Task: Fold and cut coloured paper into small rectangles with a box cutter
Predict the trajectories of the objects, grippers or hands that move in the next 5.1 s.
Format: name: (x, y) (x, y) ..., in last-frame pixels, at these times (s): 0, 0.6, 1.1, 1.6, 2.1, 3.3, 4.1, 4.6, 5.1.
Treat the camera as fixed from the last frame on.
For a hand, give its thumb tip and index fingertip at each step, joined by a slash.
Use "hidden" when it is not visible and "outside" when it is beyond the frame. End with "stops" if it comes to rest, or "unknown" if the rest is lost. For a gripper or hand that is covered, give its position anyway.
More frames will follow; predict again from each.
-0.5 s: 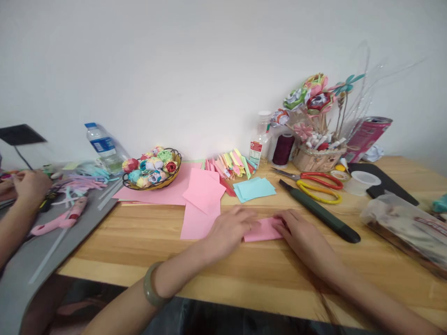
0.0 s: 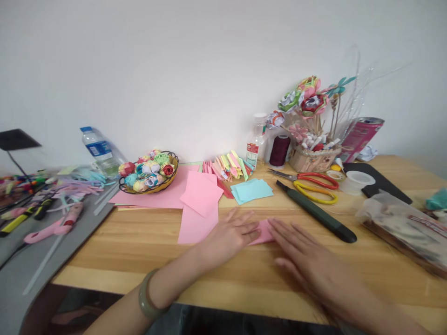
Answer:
dark green box cutter: (318, 213) (318, 213) (318, 213) (318, 213) (318, 213) (318, 213) (312, 213) (322, 293) (318, 290)
left hand: (251, 241)/(262, 234) (245, 257)/(252, 241) (239, 257)/(247, 244) (232, 250)/(239, 238) (230, 247)/(238, 236) (230, 256)/(246, 252) (262, 231)/(269, 215) (267, 234)/(271, 215) (267, 234)/(271, 214)
right hand: (279, 255)/(268, 227) (272, 281)/(261, 240) (271, 280)/(258, 244) (263, 278)/(251, 240) (264, 279)/(249, 241) (292, 269)/(276, 230) (310, 218)/(310, 202) outside/(315, 290) outside/(311, 286)

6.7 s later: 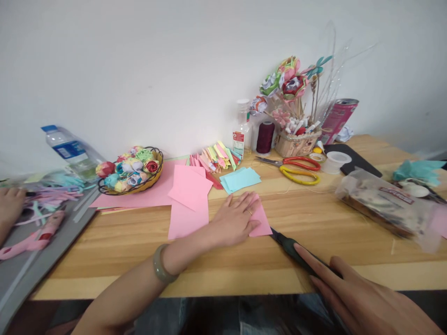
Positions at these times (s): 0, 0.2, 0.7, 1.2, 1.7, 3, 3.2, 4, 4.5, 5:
dark green box cutter: hidden (305, 257) (290, 223) (306, 208) (311, 208) (307, 195) (307, 196) (306, 196) (322, 203) (322, 203)
small pink paper: (258, 216) (258, 216) (259, 216) (256, 215) (252, 191) (233, 177) stops
small pink paper: (191, 188) (191, 188) (191, 188) (191, 188) (191, 188) (192, 191) (192, 194) (190, 196) (247, 194) (268, 241)
left hand: (260, 221)/(260, 200) (259, 221)/(258, 197) (260, 222)/(256, 197) (248, 208)/(252, 190) (238, 187)/(236, 186) (190, 188)/(192, 175) (192, 188)/(190, 178) (186, 188)/(185, 182) (226, 220)/(233, 223) (224, 249)/(229, 223)

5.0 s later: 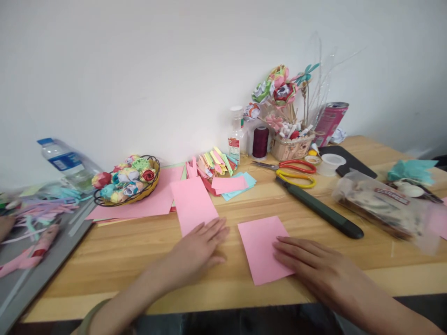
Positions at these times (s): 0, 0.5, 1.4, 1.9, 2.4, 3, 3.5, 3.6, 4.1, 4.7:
small pink paper: (265, 248) (267, 250) (271, 258) (269, 258) (269, 260) (268, 261) (266, 261) (266, 261) (271, 258) (253, 217)
left hand: (222, 258)/(227, 230) (260, 275)/(262, 275) (243, 262)/(250, 270) (241, 263)/(249, 273) (246, 265)/(253, 274) (248, 264)/(255, 271) (248, 265)/(255, 272) (247, 265)/(253, 272) (264, 285)/(275, 272) (251, 240)/(257, 226)
right hand: (301, 264)/(273, 254) (296, 267)/(276, 262) (285, 247)/(285, 234) (291, 249)/(288, 250) (294, 256)/(286, 250) (297, 261)/(285, 253) (297, 258)/(286, 251) (295, 257)/(286, 250) (297, 269)/(282, 259) (278, 237)/(260, 229)

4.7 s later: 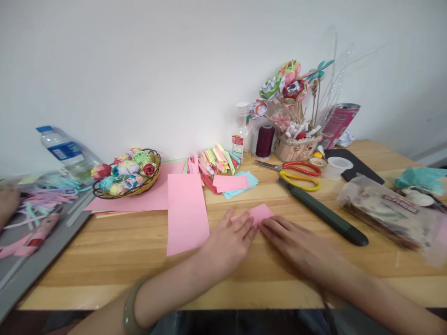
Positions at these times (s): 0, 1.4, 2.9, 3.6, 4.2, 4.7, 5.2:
dark green box cutter: (323, 212) (309, 202) (309, 264) (308, 266) (299, 258) (292, 252) (282, 232)
left hand: (252, 241)/(258, 227) (232, 238)/(246, 227) (248, 220)/(248, 202) stops
right hand: (279, 239)/(261, 230) (308, 214)/(304, 194) (350, 290)/(301, 257) (352, 297)/(299, 259) unknown

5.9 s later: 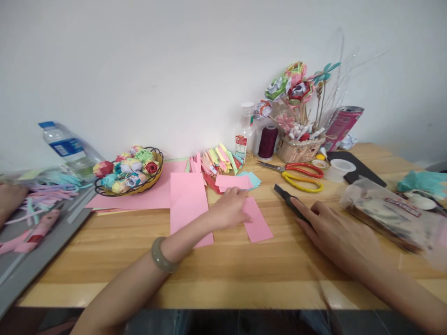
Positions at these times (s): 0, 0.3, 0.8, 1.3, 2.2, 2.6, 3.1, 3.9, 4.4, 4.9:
dark green box cutter: (300, 209) (310, 206) (309, 188) (303, 182) (311, 194) stops
small pink paper: (257, 220) (256, 217) (235, 182) stops
long pink paper sheet: (189, 205) (189, 205) (193, 217) (190, 212) (249, 267) (254, 239) (262, 253) stops
left hand: (251, 220)/(250, 198) (249, 209)/(247, 203) (207, 174)/(205, 170) (180, 201)/(169, 186) (230, 243)/(218, 240) (234, 263)/(250, 255) (256, 298)/(268, 286) (243, 285)/(254, 270) (234, 277)/(247, 256) (237, 279)/(248, 256)
right hand: (301, 218)/(293, 200) (314, 215)/(309, 196) (310, 193)/(309, 180) (296, 188)/(296, 181) (293, 274)/(265, 269) (278, 256)/(270, 258) (287, 242)/(273, 228) (287, 251)/(272, 237) stops

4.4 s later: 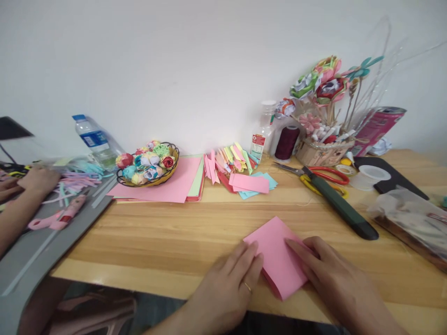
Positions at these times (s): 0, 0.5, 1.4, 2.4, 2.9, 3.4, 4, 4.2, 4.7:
long pink paper sheet: (277, 256) (278, 257) (274, 228) (270, 213) (268, 213) stops
left hand: (246, 279)/(261, 259) (249, 281)/(261, 259) (244, 239)/(238, 206) (248, 195)/(244, 192) (246, 194)/(241, 194) stops
right hand: (309, 261)/(287, 243) (306, 260)/(287, 243) (284, 207)/(276, 196) (285, 191)/(282, 195) (284, 193)/(282, 194) (284, 195)/(281, 195) stops

